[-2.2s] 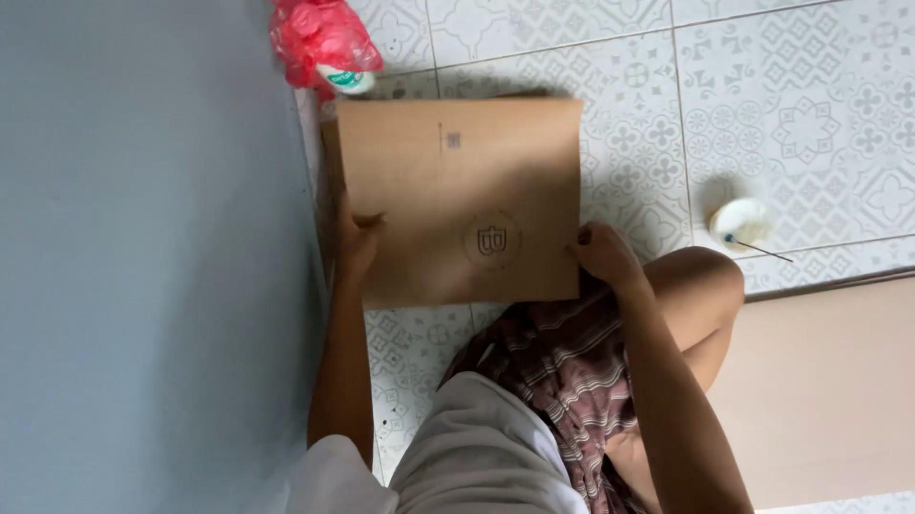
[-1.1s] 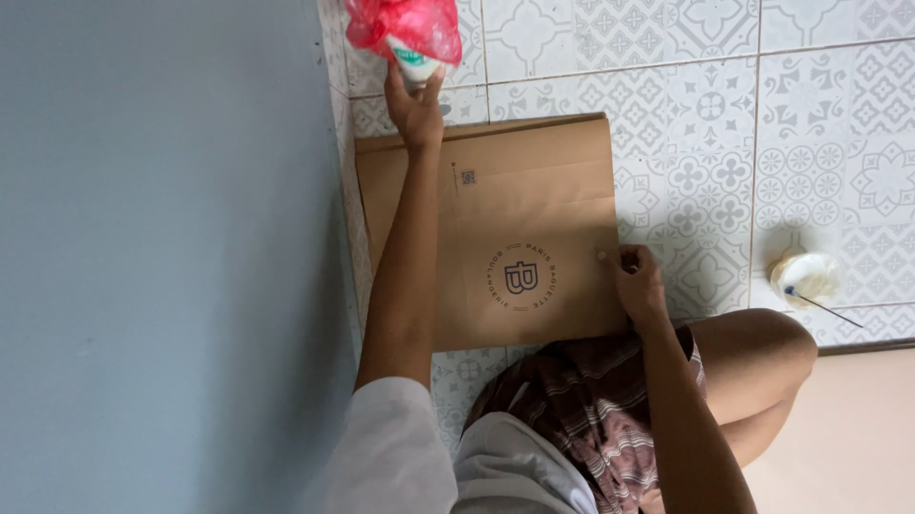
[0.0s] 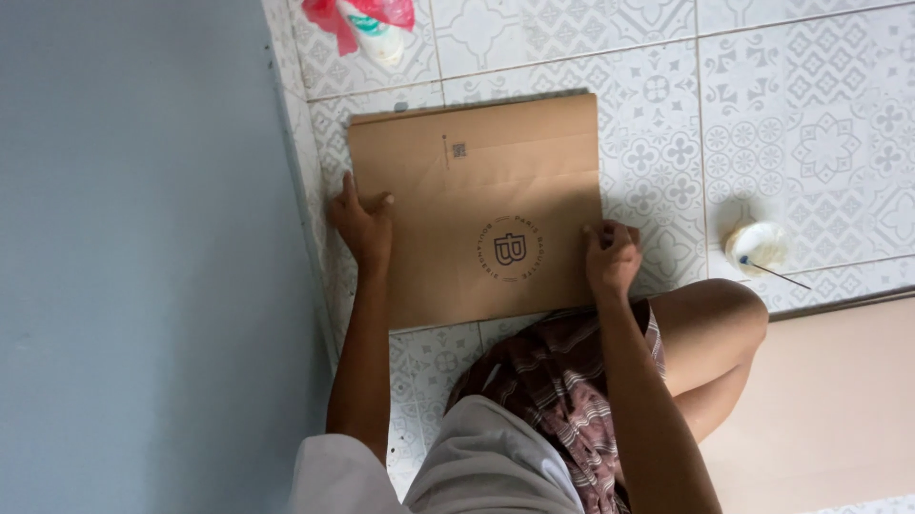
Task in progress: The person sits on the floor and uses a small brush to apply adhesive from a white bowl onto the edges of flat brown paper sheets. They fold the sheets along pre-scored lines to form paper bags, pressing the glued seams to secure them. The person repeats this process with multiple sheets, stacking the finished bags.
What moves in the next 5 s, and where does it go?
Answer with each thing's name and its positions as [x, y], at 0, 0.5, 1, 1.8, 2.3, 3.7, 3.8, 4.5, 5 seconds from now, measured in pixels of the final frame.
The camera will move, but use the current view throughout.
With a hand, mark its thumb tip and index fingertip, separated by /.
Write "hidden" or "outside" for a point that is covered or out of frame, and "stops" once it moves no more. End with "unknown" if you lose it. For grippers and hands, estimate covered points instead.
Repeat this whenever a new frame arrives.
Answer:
folded brown paper bag with logo: [478, 211] [501, 231] [505, 236] [303, 280] stops
pre-scored brown paper sheet: [829, 407] [829, 407] [829, 407] [829, 407] [829, 407] [757, 240] [757, 242] [745, 238] [743, 230]
left hand: [392, 198]/[346, 173] [398, 217]/[375, 207] [402, 230]/[382, 228] [507, 273]/[509, 259] [612, 261]/[619, 232] [591, 235]/[582, 223] [591, 238]/[583, 224] [583, 226]/[578, 213] [585, 223]/[576, 196]
right hand: [587, 228]/[606, 225] [615, 250]/[635, 239] [625, 260]/[644, 245] [648, 335]/[662, 311] [716, 377]/[730, 378] [729, 388]/[751, 382] [733, 389]/[759, 380] [732, 376]/[767, 370] [745, 367]/[761, 366]

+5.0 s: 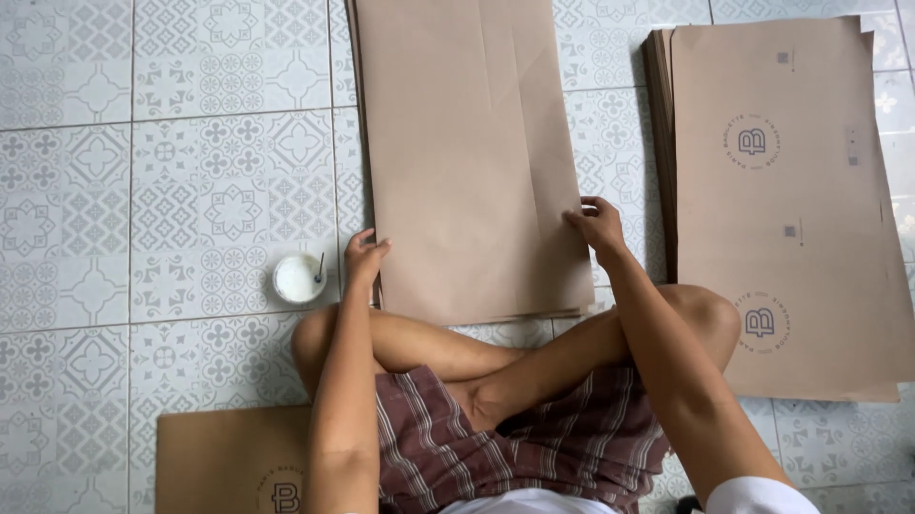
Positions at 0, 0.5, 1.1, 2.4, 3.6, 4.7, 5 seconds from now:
pre-scored brown paper sheet: [467, 143] [461, 135] [470, 112] [485, 127] [498, 236] [492, 220] [494, 224]
left hand: [390, 241]/[371, 230] [394, 168]/[372, 163] [353, 129]/[337, 110] [335, 175]/[346, 170] [371, 210]/[363, 183] [381, 205]/[365, 173] [373, 198]/[363, 191]
right hand: [566, 213]/[580, 199] [565, 216]/[577, 163] [590, 196]/[604, 181] [640, 150]/[622, 149] [607, 192]/[601, 163] [606, 196]/[621, 157] [596, 186]/[615, 160]

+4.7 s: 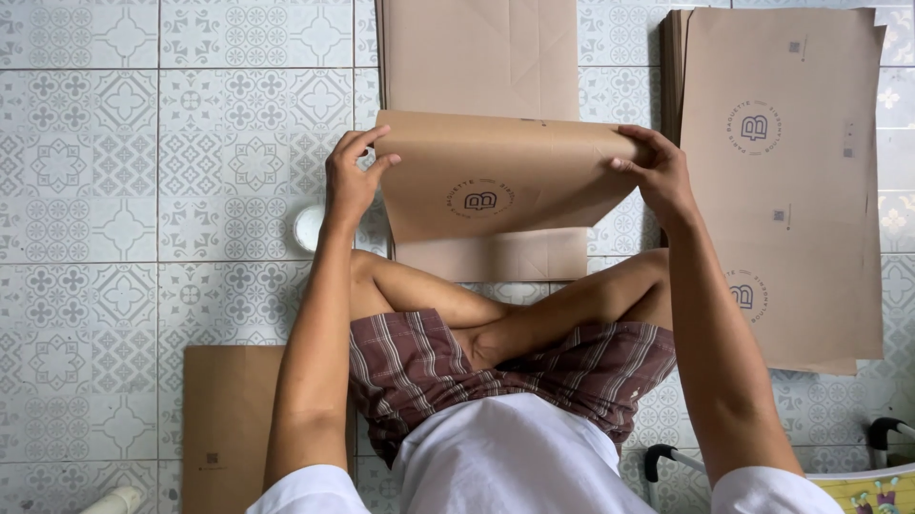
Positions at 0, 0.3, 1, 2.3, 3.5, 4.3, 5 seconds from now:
pre-scored brown paper sheet: [500, 178] [502, 183] [495, 200] [504, 202] [498, 200] [507, 198] [508, 195]
left hand: [400, 157]/[387, 126] [393, 150]/[385, 143] [414, 175]/[411, 150] [475, 157]/[476, 152] [448, 149]/[449, 146] [523, 155]/[526, 147] [540, 155]/[543, 150]
right hand: [606, 162]/[623, 126] [598, 153]/[618, 129] [487, 172]/[481, 150] [490, 164]/[483, 150] [529, 151]/[525, 148] [545, 156]/[545, 150] [569, 152]/[570, 150]

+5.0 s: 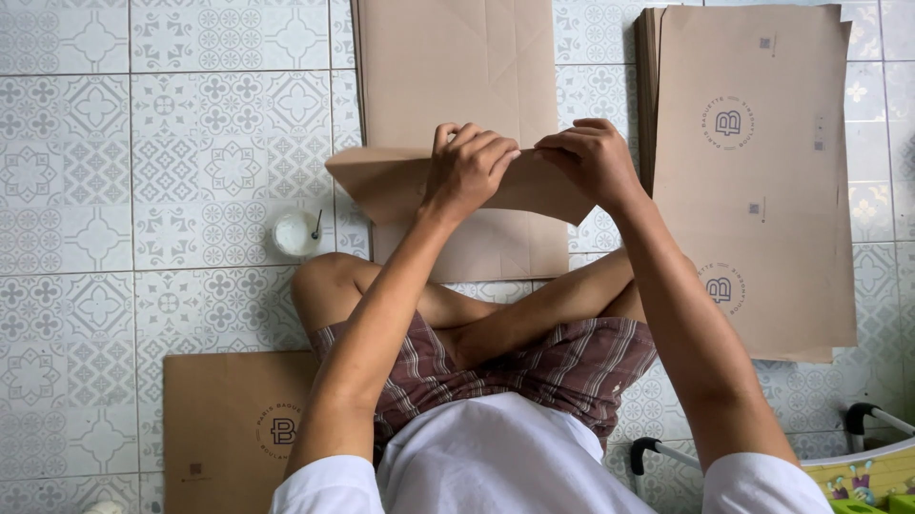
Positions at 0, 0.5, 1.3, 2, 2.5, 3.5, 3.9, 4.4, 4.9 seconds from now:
pre-scored brown paper sheet: [483, 194] [476, 187] [462, 178] [473, 177] [474, 174] [464, 168] [474, 171] [469, 168] [471, 163]
left hand: [513, 153]/[516, 148] [505, 139]/[508, 134] [554, 149]/[556, 145] [427, 137]/[428, 133] [350, 141]/[357, 138] [421, 126]/[434, 125] [391, 133]/[394, 129] [351, 134]/[343, 130] [338, 121]/[329, 128]
right hand: [542, 150]/[543, 148] [572, 137]/[572, 132] [578, 146]/[580, 146] [603, 132]/[607, 131] [613, 129]/[613, 126] [458, 132]/[462, 137] [506, 125]/[506, 130] [596, 112]/[598, 113] [616, 105]/[613, 109]

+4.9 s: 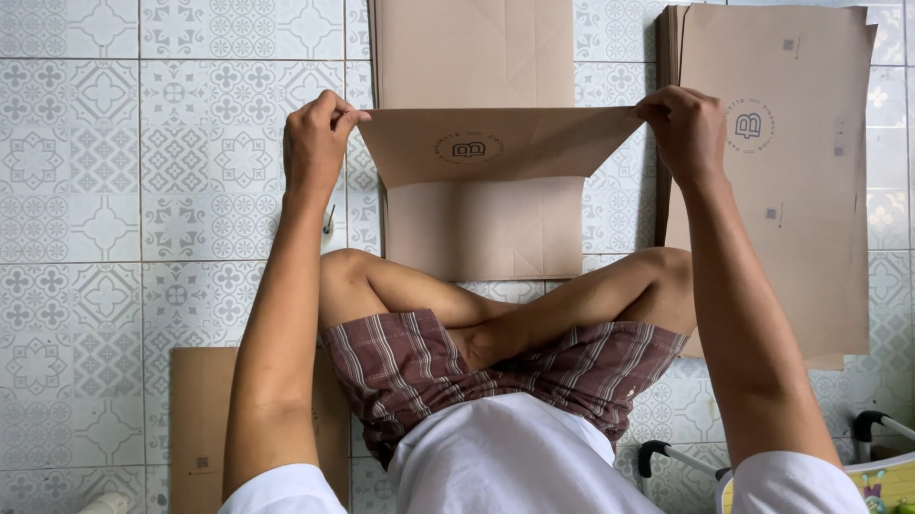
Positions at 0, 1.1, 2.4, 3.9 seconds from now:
left hand: [358, 112]/[350, 120] [402, 233]/[386, 218] [376, 217]/[387, 189] [425, 229]/[415, 205]
right hand: [643, 103]/[640, 108] [560, 239]/[578, 222] [605, 203]/[591, 181] [473, 233]/[464, 195]

